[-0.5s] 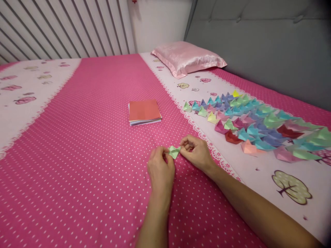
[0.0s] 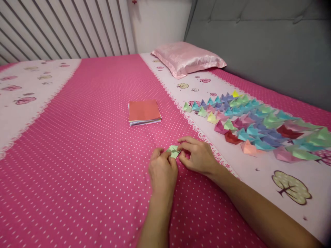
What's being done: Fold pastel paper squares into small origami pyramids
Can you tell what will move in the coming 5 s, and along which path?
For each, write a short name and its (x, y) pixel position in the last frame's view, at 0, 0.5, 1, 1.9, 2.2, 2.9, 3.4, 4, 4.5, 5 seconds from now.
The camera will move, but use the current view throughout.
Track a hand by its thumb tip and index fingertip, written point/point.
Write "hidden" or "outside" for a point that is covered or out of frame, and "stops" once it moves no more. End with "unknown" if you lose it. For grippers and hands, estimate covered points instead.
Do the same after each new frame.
left hand: (168, 157)/(172, 154) (169, 160)/(173, 155) (169, 155)/(173, 154) (174, 157)/(178, 159) (172, 157)/(177, 158) (173, 157)/(174, 156) stops
right hand: (183, 152)/(177, 151) (178, 154)/(172, 153) (176, 153)/(171, 152) (182, 156)/(180, 158) (180, 155)/(179, 159) (181, 154)/(180, 158) (181, 155)/(180, 157) (179, 152)/(178, 156) (176, 155)/(174, 155) (177, 154)/(175, 156)

